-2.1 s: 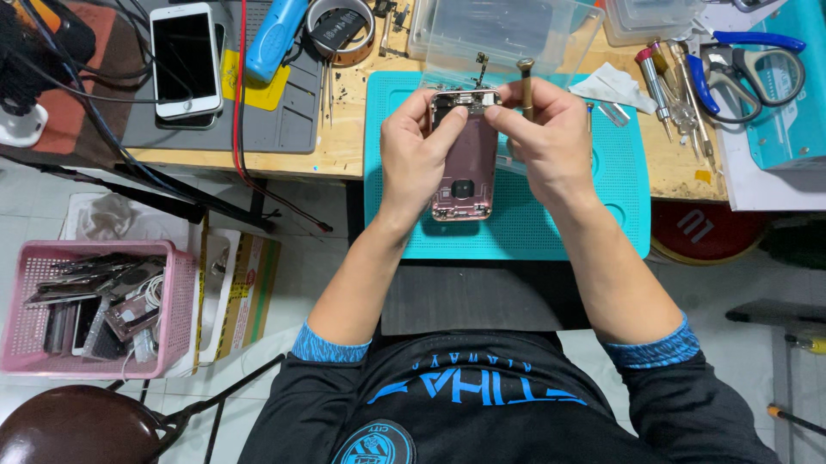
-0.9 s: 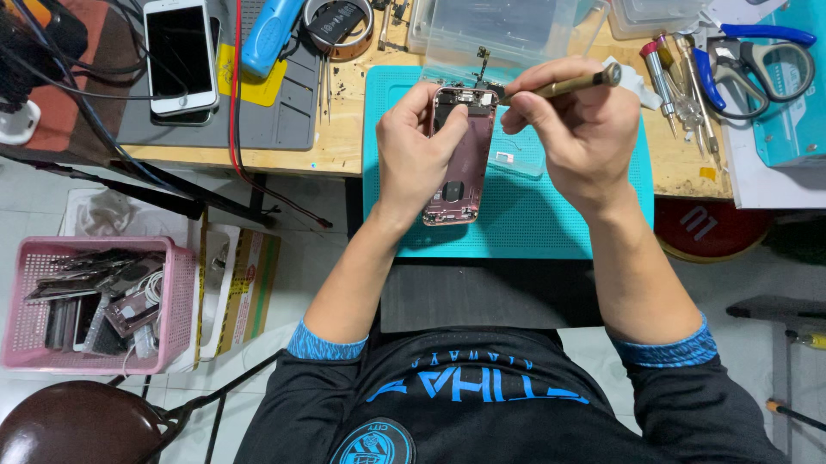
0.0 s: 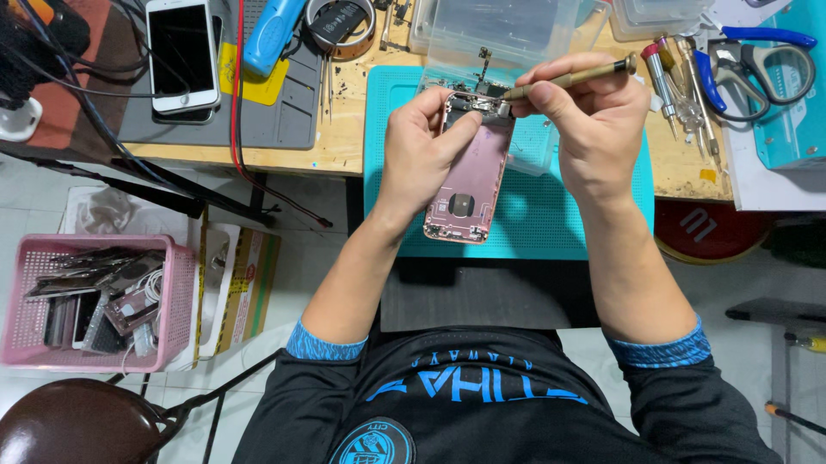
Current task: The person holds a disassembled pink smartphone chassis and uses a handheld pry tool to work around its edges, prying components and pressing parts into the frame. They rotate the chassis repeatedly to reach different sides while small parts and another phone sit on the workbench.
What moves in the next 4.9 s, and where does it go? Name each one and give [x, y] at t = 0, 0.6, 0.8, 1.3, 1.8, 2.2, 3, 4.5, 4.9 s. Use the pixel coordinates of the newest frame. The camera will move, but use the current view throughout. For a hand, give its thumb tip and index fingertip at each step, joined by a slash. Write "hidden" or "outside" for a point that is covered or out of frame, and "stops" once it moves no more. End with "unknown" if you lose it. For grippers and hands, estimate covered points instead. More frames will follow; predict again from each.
brass-colored precision screwdriver: [565, 81] [563, 86] [564, 84] [564, 81] [562, 84] [553, 96] [537, 89] [534, 68] [560, 76]
right hand: [535, 85]/[541, 73] [532, 92]/[536, 78] [532, 93]/[537, 78] [537, 85]/[541, 75] [531, 89]/[537, 77] [510, 104]/[540, 66] [519, 95]/[542, 43] [508, 80]/[549, 14] [527, 89]/[595, 16]

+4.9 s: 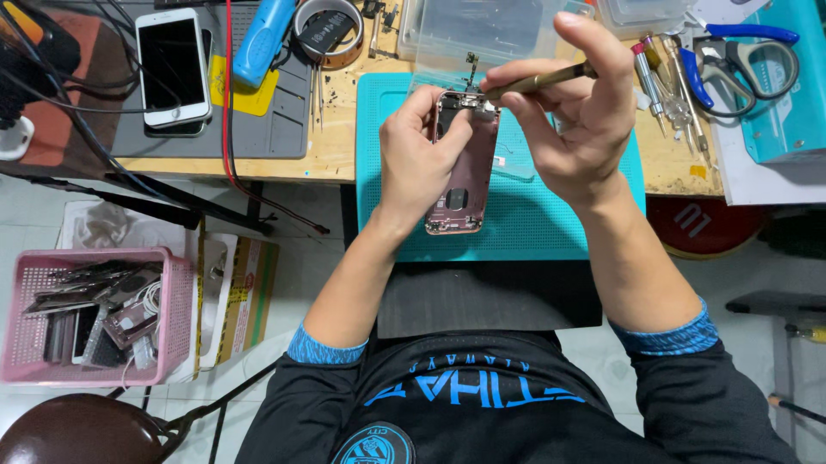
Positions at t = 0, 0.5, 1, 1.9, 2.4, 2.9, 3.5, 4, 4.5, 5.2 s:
pink smartphone chassis: [462, 162] [444, 159] [435, 162] [423, 131] [426, 137] [431, 138] [431, 140] [453, 155] [430, 149] [432, 148]
brass-colored precision screwdriver: [539, 81] [575, 54] [521, 77] [580, 73] [566, 80] [542, 95] [535, 96] [579, 69] [537, 81] [543, 73]
left hand: [470, 111]/[465, 105] [444, 109]/[443, 100] [432, 110]/[432, 108] [423, 80]/[423, 60] [427, 87]/[420, 63] [432, 89]/[425, 63] [430, 92]/[423, 66] [455, 112]/[474, 87] [429, 98]/[441, 60] [432, 98]/[444, 59]
right hand: [509, 95]/[569, 23] [550, 65]/[565, 53] [509, 88]/[512, 77] [566, 83]/[583, 70] [549, 90]/[565, 77] [524, 106]/[537, 95] [519, 109]/[528, 95] [563, 83]/[587, 57] [526, 90]/[534, 71] [535, 78]/[544, 62]

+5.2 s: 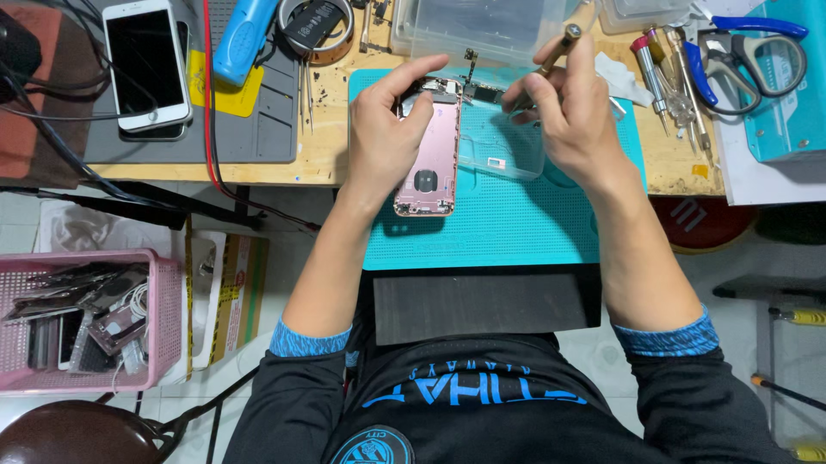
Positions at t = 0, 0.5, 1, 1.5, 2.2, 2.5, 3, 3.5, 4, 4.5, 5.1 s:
pink smartphone chassis: [429, 147] [428, 147] [432, 147] [431, 148] [430, 149] [433, 149] [436, 149] [434, 147] [433, 151] [456, 173] [422, 140]
brass-colored precision screwdriver: [542, 70] [541, 66] [547, 64] [544, 69] [551, 62] [539, 71] [553, 68] [556, 67] [555, 70] [574, 67] [582, 61]
left hand: [428, 95]/[441, 55] [424, 96]/[437, 56] [431, 95]/[444, 54] [432, 96]/[445, 56] [432, 97]/[445, 56] [434, 94]/[447, 55] [435, 93]/[448, 54] [433, 94]/[444, 53] [431, 99]/[439, 58] [464, 116]/[473, 104] [414, 84]/[401, 58]
right hand: [534, 75]/[543, 58] [533, 75]/[540, 53] [535, 73]/[548, 53] [526, 74]/[541, 59] [537, 66]/[552, 51] [526, 76]/[538, 58] [540, 76]/[553, 55] [545, 68]/[558, 54] [544, 74]/[558, 60] [557, 77]/[592, 52] [565, 67]/[596, 50]

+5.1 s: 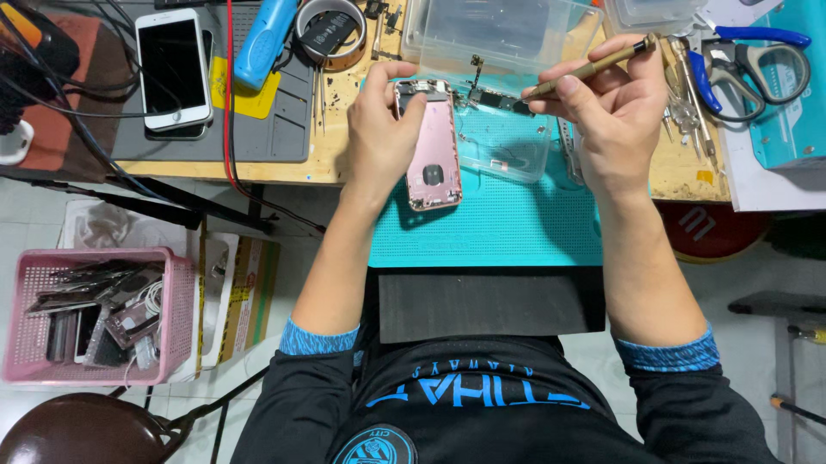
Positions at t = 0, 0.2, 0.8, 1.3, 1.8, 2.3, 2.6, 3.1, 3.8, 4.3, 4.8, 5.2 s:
pink smartphone chassis: [429, 144] [418, 127] stops
brass-colored precision screwdriver: [583, 71] [580, 70] [573, 72] [585, 67] [590, 81] [591, 84] [590, 86] [589, 86] [581, 89] [579, 90] [586, 78] [579, 84]
left hand: [422, 93]/[411, 68] [411, 70]/[401, 49] [410, 71]/[387, 37] [475, 104]/[468, 70] [512, 124]/[504, 104] [509, 120]/[505, 113] [508, 123]/[504, 116] [509, 125]/[504, 121] [507, 125]/[503, 124] [509, 130]/[502, 115] [385, 86]/[356, 47] [417, 55]/[372, 26]
right hand: [567, 77]/[598, 61] [563, 76]/[594, 61] [557, 79]/[587, 55] [568, 72]/[599, 53] [575, 86]/[610, 64] [575, 90]/[608, 68] [569, 93]/[602, 74] [560, 95]/[598, 78] [551, 97]/[589, 81] [550, 99]/[588, 79] [554, 90]/[590, 70] [549, 94]/[586, 74]

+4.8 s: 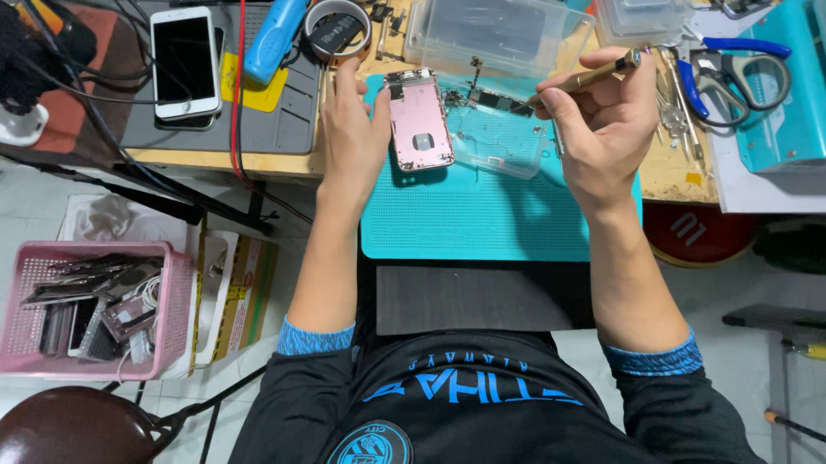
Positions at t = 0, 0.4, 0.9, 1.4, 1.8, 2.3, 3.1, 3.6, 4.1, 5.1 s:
pink smartphone chassis: [418, 120] [419, 123] [421, 121] [483, 161] [482, 164] stops
brass-colored precision screwdriver: [582, 80] [576, 86] [587, 82] [586, 103] [579, 102] [576, 103] [575, 101] [575, 101] [569, 102] [554, 97]
left hand: [389, 86]/[363, 47] [421, 57]/[379, 28] [431, 62]/[418, 32] [486, 103]/[483, 80] [485, 105]/[482, 82] [487, 109]/[483, 86] [488, 108]/[482, 85] [487, 107]/[482, 84] [487, 109]/[481, 87] [483, 111]/[479, 93]
right hand: [552, 92]/[586, 72] [547, 95]/[583, 76] [554, 90]/[602, 62] [559, 105]/[663, 57] [550, 103]/[642, 50] [547, 103]/[632, 49] [547, 101]/[629, 46] [547, 99]/[629, 47] [540, 104]/[614, 56] [534, 96]/[582, 46]

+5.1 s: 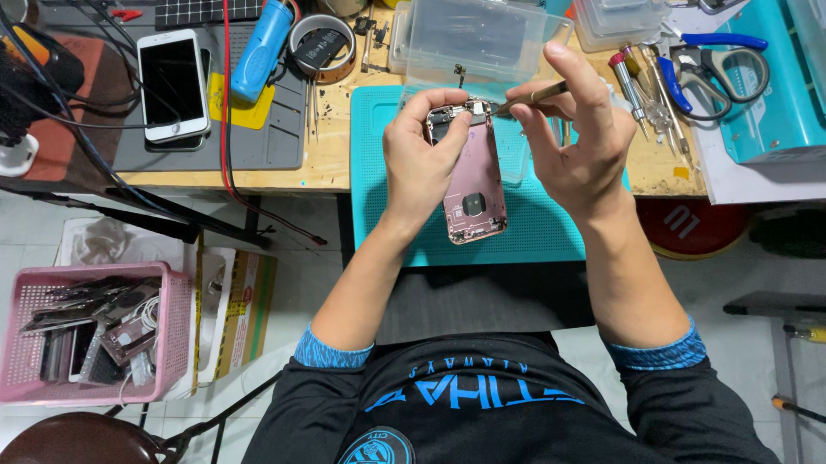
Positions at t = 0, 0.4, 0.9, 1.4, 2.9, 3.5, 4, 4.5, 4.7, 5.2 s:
pink smartphone chassis: [467, 171] [468, 173] [478, 186] [481, 188] [473, 188] [476, 186] [465, 186] stops
brass-colored precision screwdriver: [534, 98] [538, 97] [558, 88] [559, 89] [556, 99] [563, 95] [557, 114] [549, 117] [546, 118] [530, 124]
left hand: [468, 114]/[463, 96] [467, 117]/[463, 98] [482, 131]/[483, 118] [488, 132]/[487, 120] [483, 129]/[483, 122] [485, 127]/[484, 119] [474, 125]/[469, 116] stops
right hand: [516, 98]/[558, 47] [521, 98]/[571, 44] [539, 95]/[606, 34] [545, 95]/[615, 27] [542, 106]/[602, 46] [550, 100]/[619, 42] [543, 117]/[613, 58] [533, 117]/[587, 65] [527, 117]/[577, 64] [508, 124]/[540, 84]

